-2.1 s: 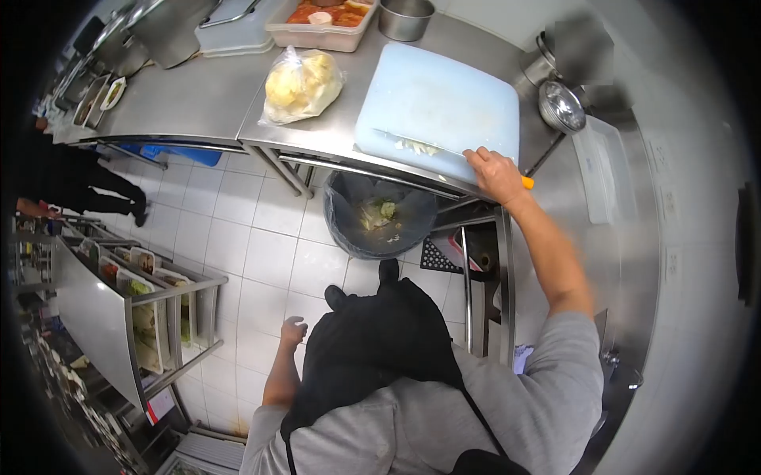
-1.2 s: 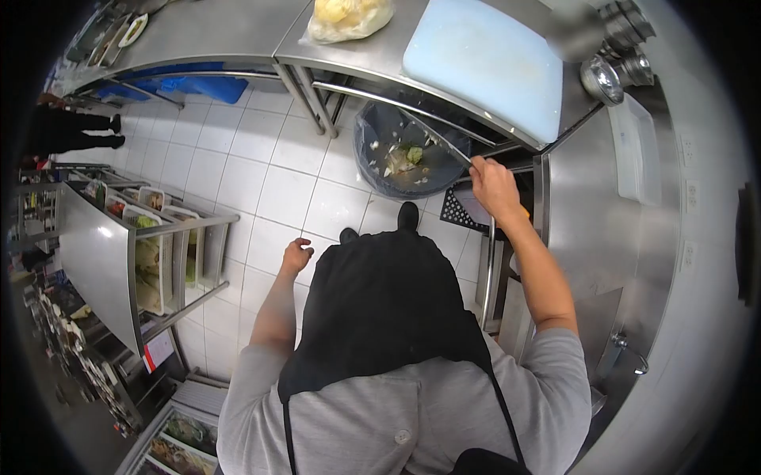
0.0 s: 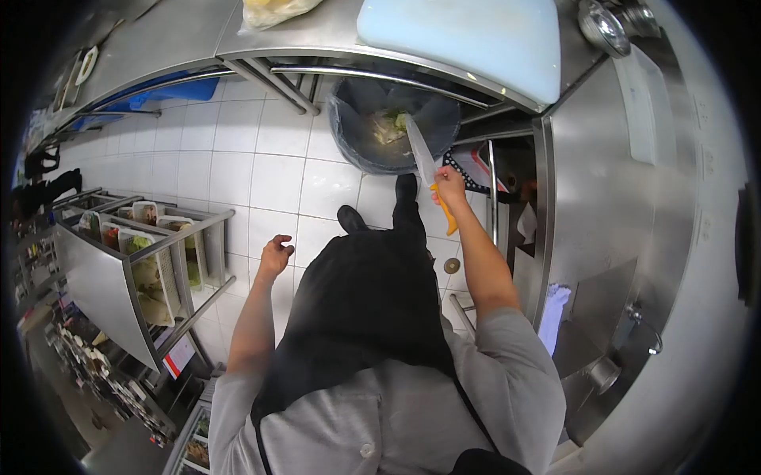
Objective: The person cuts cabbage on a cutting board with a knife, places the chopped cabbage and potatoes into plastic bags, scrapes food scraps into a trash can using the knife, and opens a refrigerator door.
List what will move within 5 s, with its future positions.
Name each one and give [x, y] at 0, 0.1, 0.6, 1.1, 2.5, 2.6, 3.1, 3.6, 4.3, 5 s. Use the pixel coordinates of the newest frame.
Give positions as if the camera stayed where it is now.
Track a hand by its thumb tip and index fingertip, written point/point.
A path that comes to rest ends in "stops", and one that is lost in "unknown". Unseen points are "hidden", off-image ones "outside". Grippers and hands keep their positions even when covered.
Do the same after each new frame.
large knife with orange handle: [429, 172] [421, 166] [468, 232] [588, 73] [559, 44] [537, 37] outside outside [455, 38] [431, 144]
left hand: [290, 249]/[287, 239] [288, 251]/[285, 241] [294, 247]/[291, 238] [305, 218]/[303, 207] [309, 234]/[304, 227] [308, 238]/[303, 230] [313, 252]/[307, 246] [310, 255]/[304, 246] [311, 244]/[305, 236] [297, 259]/[292, 249]
right hand: [434, 176]/[437, 173] [424, 168]/[427, 169] [475, 241]/[478, 243] [597, 102]/[597, 91] [570, 58]/[571, 48] [550, 51]/[550, 39] outside outside [482, 41]/[470, 27] [445, 161]/[438, 145]

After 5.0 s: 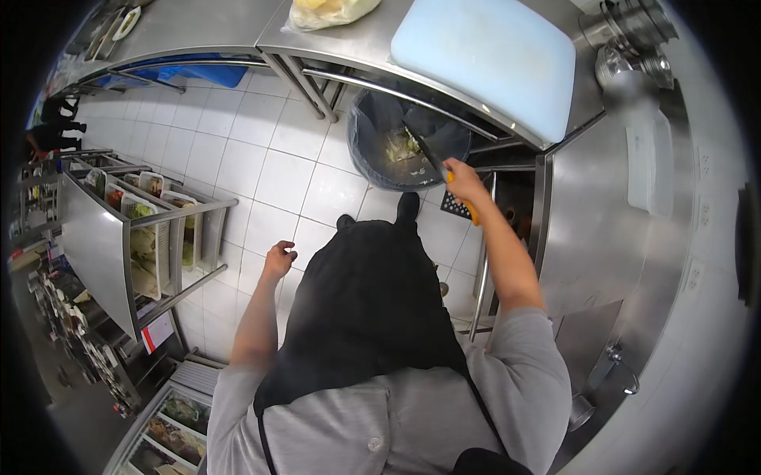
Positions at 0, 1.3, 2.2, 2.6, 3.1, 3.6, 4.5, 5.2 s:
large knife with orange handle: [439, 166] [438, 213] [527, 109] [478, 118] [440, 183] [456, 247] [467, 234] [544, 62]
left hand: [294, 255]/[291, 245] [280, 251]/[279, 240] [302, 235]/[299, 227] [277, 198]/[277, 190] [359, 53]/[352, 27] [362, 84]/[355, 35] [353, 89]/[353, 36] [355, 86]/[356, 36]
right hand: [449, 184]/[445, 168] [441, 222]/[443, 223] [538, 131]/[543, 115] [498, 141]/[493, 117] [448, 202]/[445, 184] [456, 271]/[456, 250] [467, 265]/[470, 258] [554, 83]/[555, 73]

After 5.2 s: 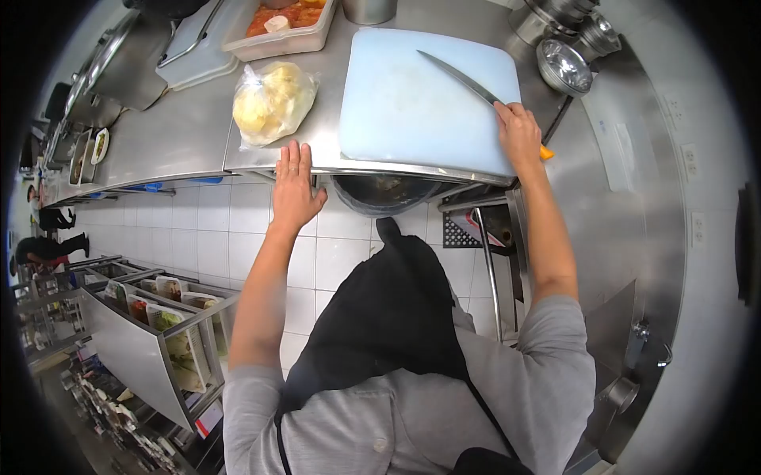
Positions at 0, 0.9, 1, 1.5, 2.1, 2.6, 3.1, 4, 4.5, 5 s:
large knife with orange handle: [485, 95] [484, 92] [484, 92] [484, 92] [484, 92] [484, 92] [484, 92] [504, 102] [494, 107] [428, 109]
clear plastic bag of cabbage and potatoes: [274, 103] [274, 103] [274, 103] [274, 103] [269, 105] [284, 106] [298, 192] [355, 101] [342, 115] [308, 171]
left hand: [320, 189]/[304, 145] [381, 184]/[399, 190] [374, 198]/[387, 205] [340, 194]/[357, 201] [298, 280]/[298, 272] [268, 210]/[275, 199] [274, 232]/[257, 199] [344, 109]/[355, 61] [329, 113]/[345, 73] [278, 154]/[300, 135]
right hand: [500, 117]/[497, 105] [380, 207]/[379, 203] [374, 217]/[372, 210] [357, 198]/[356, 198] [266, 108]/[226, 82] [270, 95]/[253, 78] [311, 182]/[302, 167] [529, 120]/[527, 112] [497, 140]/[501, 125] [428, 135]/[432, 126]

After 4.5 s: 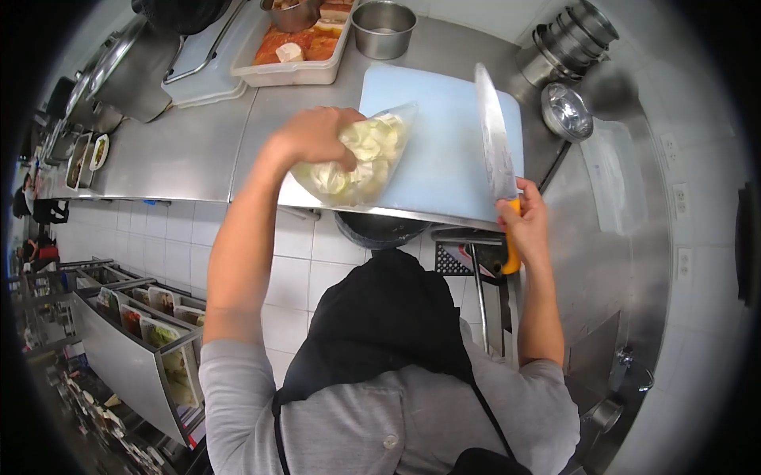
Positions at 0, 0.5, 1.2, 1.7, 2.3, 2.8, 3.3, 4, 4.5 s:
large knife with orange handle: [501, 166] [439, 165] [375, 163] [396, 160] [382, 164] [370, 164] [437, 138] [454, 140] [454, 140]
clear plastic bag of cabbage and potatoes: [353, 160] [317, 213] [340, 247] [339, 255] [337, 249] [336, 247] [338, 246] [337, 215] [299, 322]
left hand: [346, 169]/[362, 123] [292, 202]/[312, 181] [329, 229]/[345, 221] [324, 239]/[341, 230] [318, 233]/[338, 222] [317, 230]/[335, 220] [314, 238]/[335, 221] [320, 228]/[302, 193] [273, 365]/[258, 336]
right hand: [500, 199]/[505, 183] [437, 191]/[440, 180] [388, 192]/[394, 186] [405, 192]/[410, 188] [389, 198]/[395, 190] [382, 199]/[386, 191] [446, 166]/[454, 160] [335, 215]/[319, 175] [280, 342]/[260, 311]

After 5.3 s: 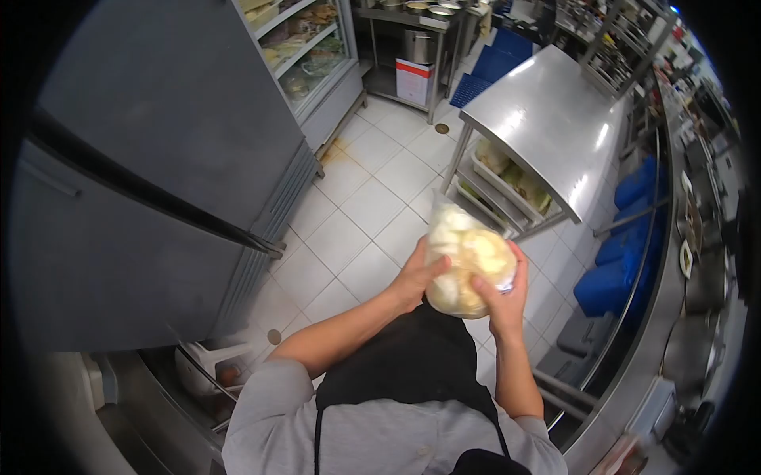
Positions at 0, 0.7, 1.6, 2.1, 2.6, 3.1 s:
clear plastic bag of cabbage and potatoes: [467, 264] [407, 106] [286, 105] [256, 106] [257, 121] [273, 128]
glass refrigerator door: [300, 47] [300, 47] [300, 47] [269, 3] [266, 21] outside
left hand: [444, 257]/[443, 232] [393, 95]/[373, 94] [262, 107]/[277, 90] [230, 122]/[238, 102] [237, 138]/[245, 136] [244, 138]/[258, 132]
right hand: [479, 276]/[506, 242] [422, 97]/[406, 102] [279, 48]/[279, 48] outside outside outside

